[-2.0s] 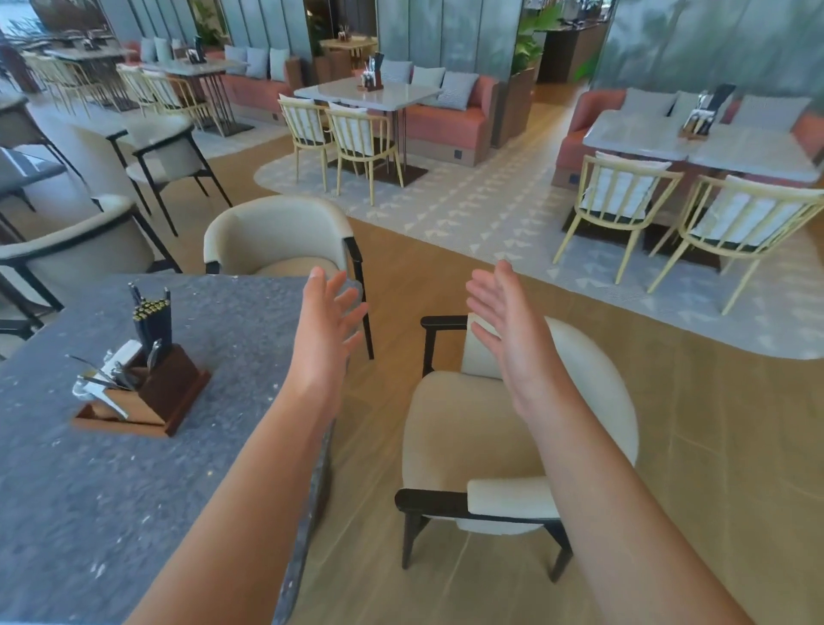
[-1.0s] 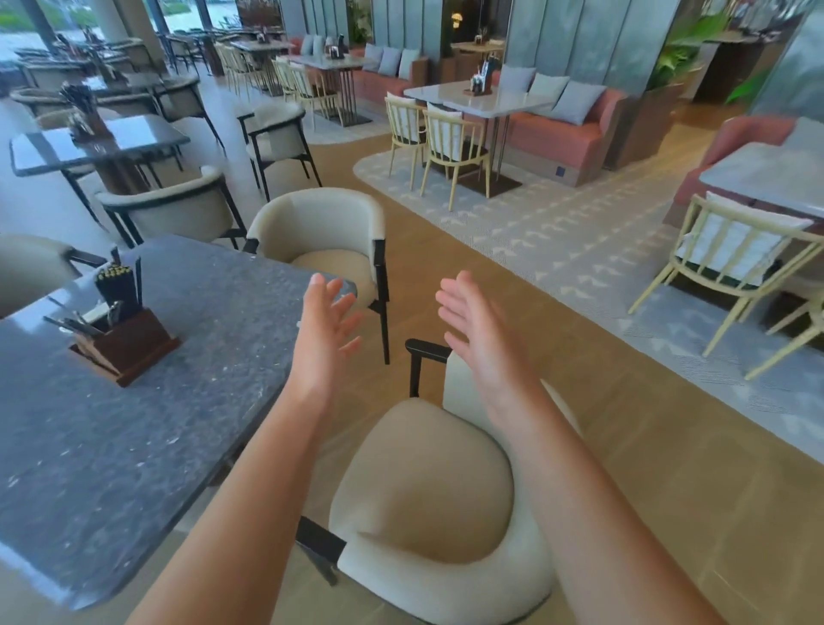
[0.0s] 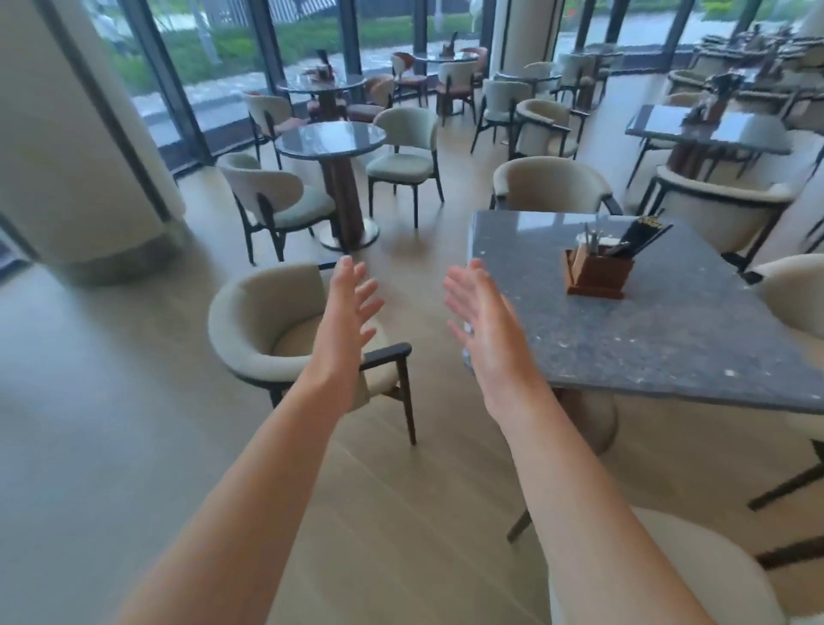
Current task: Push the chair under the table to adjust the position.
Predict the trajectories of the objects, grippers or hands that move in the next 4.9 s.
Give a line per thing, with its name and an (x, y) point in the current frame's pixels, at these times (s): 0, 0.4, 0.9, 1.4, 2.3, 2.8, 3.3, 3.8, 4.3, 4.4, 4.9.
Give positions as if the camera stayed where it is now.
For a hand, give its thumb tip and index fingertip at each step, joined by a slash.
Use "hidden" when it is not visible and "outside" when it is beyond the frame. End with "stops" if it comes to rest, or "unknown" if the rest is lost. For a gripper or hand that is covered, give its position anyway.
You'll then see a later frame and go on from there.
left hand: (344, 258)/(367, 261) (100, 232)/(150, 233) (126, 201)/(160, 208) (147, 155)/(170, 165) (164, 116)/(186, 127) (239, 102)/(254, 113) (311, 103)/(325, 117) (347, 160)/(355, 179) (354, 224)/(356, 239) (351, 232)/(351, 246) (342, 255)/(334, 262)
right hand: (468, 260)/(446, 264) (228, 231)/(236, 236) (201, 198)/(214, 209) (190, 149)/(202, 165) (196, 119)/(205, 129) (259, 109)/(265, 118) (310, 104)/(323, 116) (338, 158)/(347, 171) (349, 224)/(346, 236) (347, 232)/(340, 235) (337, 254)/(328, 257)

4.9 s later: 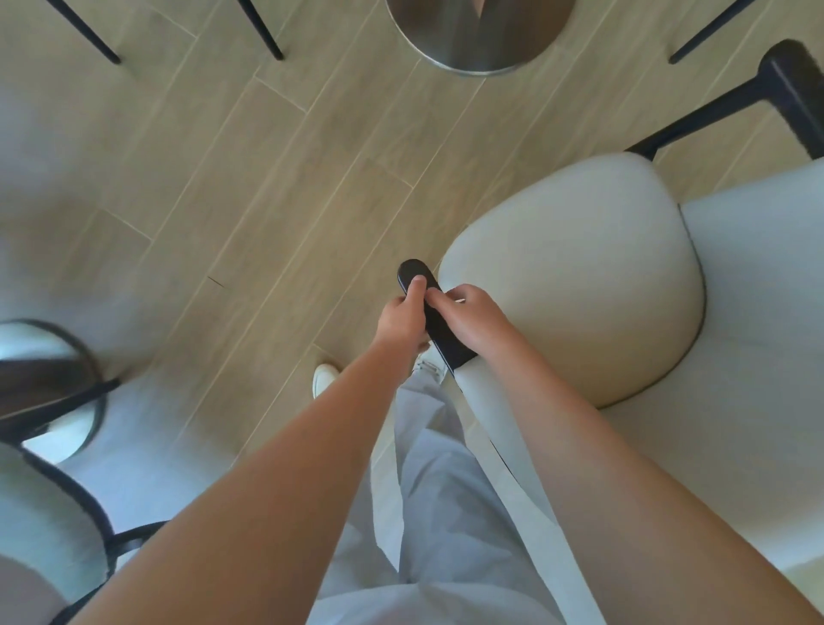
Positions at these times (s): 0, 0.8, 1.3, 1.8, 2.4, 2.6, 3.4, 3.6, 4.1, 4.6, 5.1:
beige armchair with black frame: (650, 335) (661, 288) (630, 197) (603, 159) (570, 162) (572, 162) (561, 153) (546, 129) (533, 129) (532, 158) (532, 158)
left hand: (423, 277)/(436, 302) (458, 182)/(465, 222) (435, 51)/(438, 104) outside/(423, 26) outside/(400, 28) outside/(400, 25) outside outside outside outside unknown
right hand: (429, 291)/(443, 316) (456, 189)/(462, 241) (439, 61)/(443, 120) outside/(421, 49) outside/(394, 40) outside/(391, 41) outside/(397, 4) outside outside outside unknown

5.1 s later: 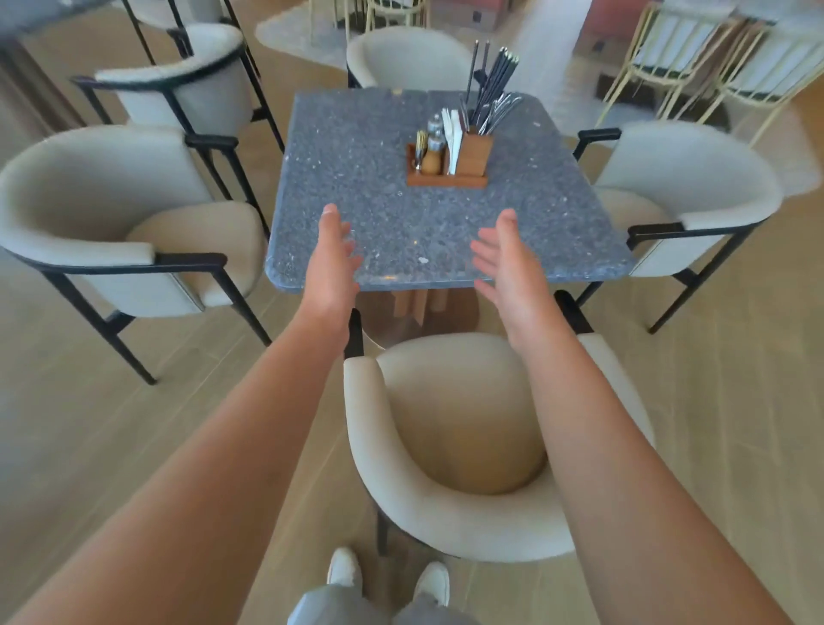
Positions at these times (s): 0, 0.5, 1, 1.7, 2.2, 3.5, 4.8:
left hand: (331, 208)/(350, 223) (387, 211)/(408, 222) (633, 208)/(597, 222) (676, 188)/(641, 203) (581, 240)/(575, 259) (630, 245)/(614, 263) (577, 319)/(565, 321)
right hand: (507, 205)/(478, 229) (708, 267)/(623, 273) outside/(778, 261) (805, 186)/(738, 208) (635, 228)/(607, 249) (679, 237)/(648, 256) (582, 317)/(574, 325)

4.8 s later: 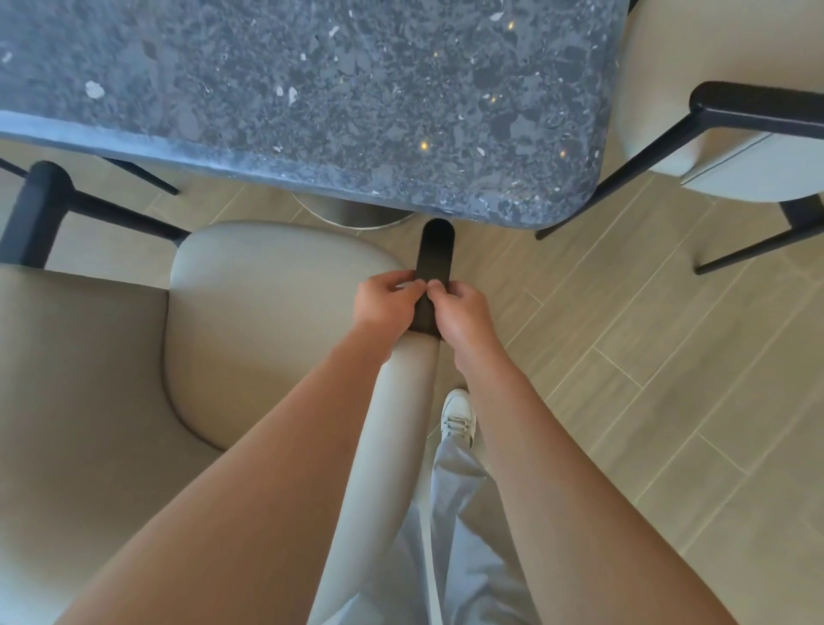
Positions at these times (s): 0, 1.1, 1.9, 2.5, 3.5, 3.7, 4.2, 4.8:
beige armchair with black frame: (225, 406) (216, 415) (364, 325) stops
left hand: (423, 283)/(415, 275) (401, 296)/(399, 286) (263, 237)/(289, 243) outside/(84, 163) outside outside outside outside
right hand: (433, 282)/(424, 289) (414, 293)/(404, 299) (387, 225)/(384, 226) (245, 112)/(292, 137) unknown

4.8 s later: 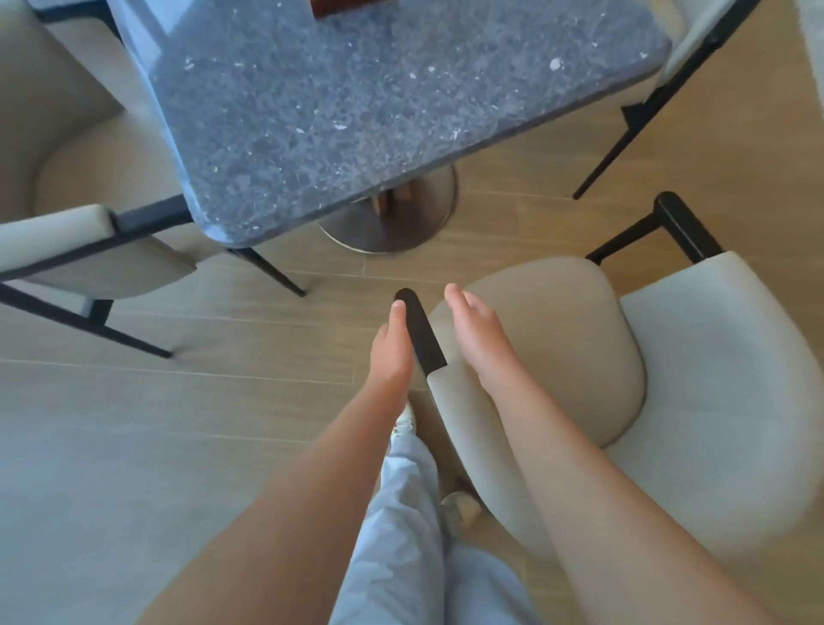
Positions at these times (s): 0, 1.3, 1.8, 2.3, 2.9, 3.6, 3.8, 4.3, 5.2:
beige armchair with black frame: (618, 393) (611, 392) (588, 365) (559, 349) (547, 356) (543, 373) stops
left hand: (399, 303)/(415, 320) (414, 315)/(420, 333) (396, 263)/(402, 281) (361, 251)/(370, 275) (353, 275)/(362, 293) (438, 248)/(438, 256) (564, 276)/(539, 277) (792, 259)/(763, 268) (708, 151)/(696, 174)
right hand: (453, 288)/(444, 296) (417, 320)/(427, 345) (398, 273)/(408, 300) (367, 259)/(375, 284) (357, 280)/(367, 303) (530, 229)/(511, 265) (690, 252)/(646, 276) outside (750, 137)/(726, 150)

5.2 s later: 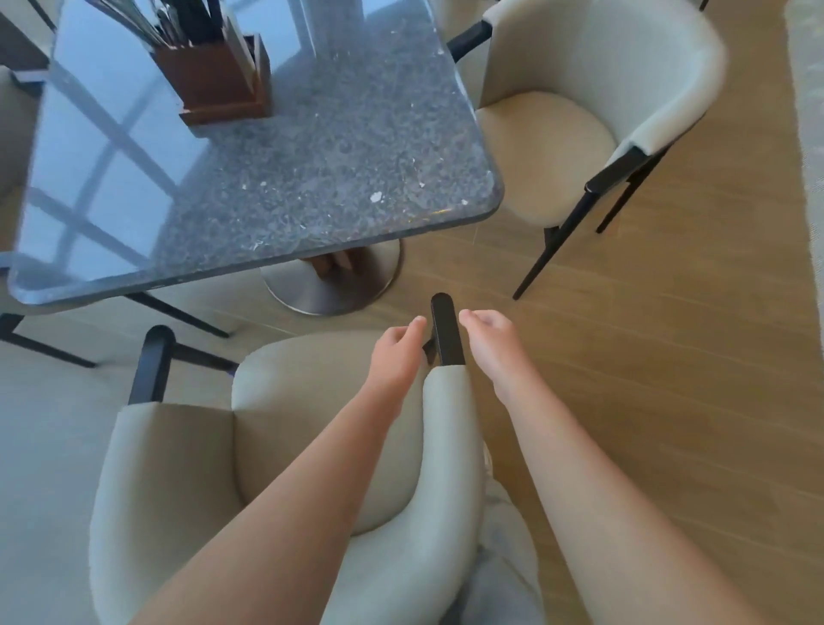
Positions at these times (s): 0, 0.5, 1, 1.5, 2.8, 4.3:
beige armchair with black frame: (296, 470) (301, 460) (300, 446) (288, 435) (297, 456) (297, 456)
left hand: (419, 318)/(424, 334) (442, 317)/(441, 328) (430, 319)/(429, 324) (408, 306)/(410, 310) (479, 94)/(486, 133) (425, 128)/(421, 150)
right hand: (465, 312)/(466, 315) (450, 332)/(450, 339) (437, 324)/(440, 327) (419, 310)/(421, 310) (692, 132)/(633, 157) (579, 119)/(530, 139)

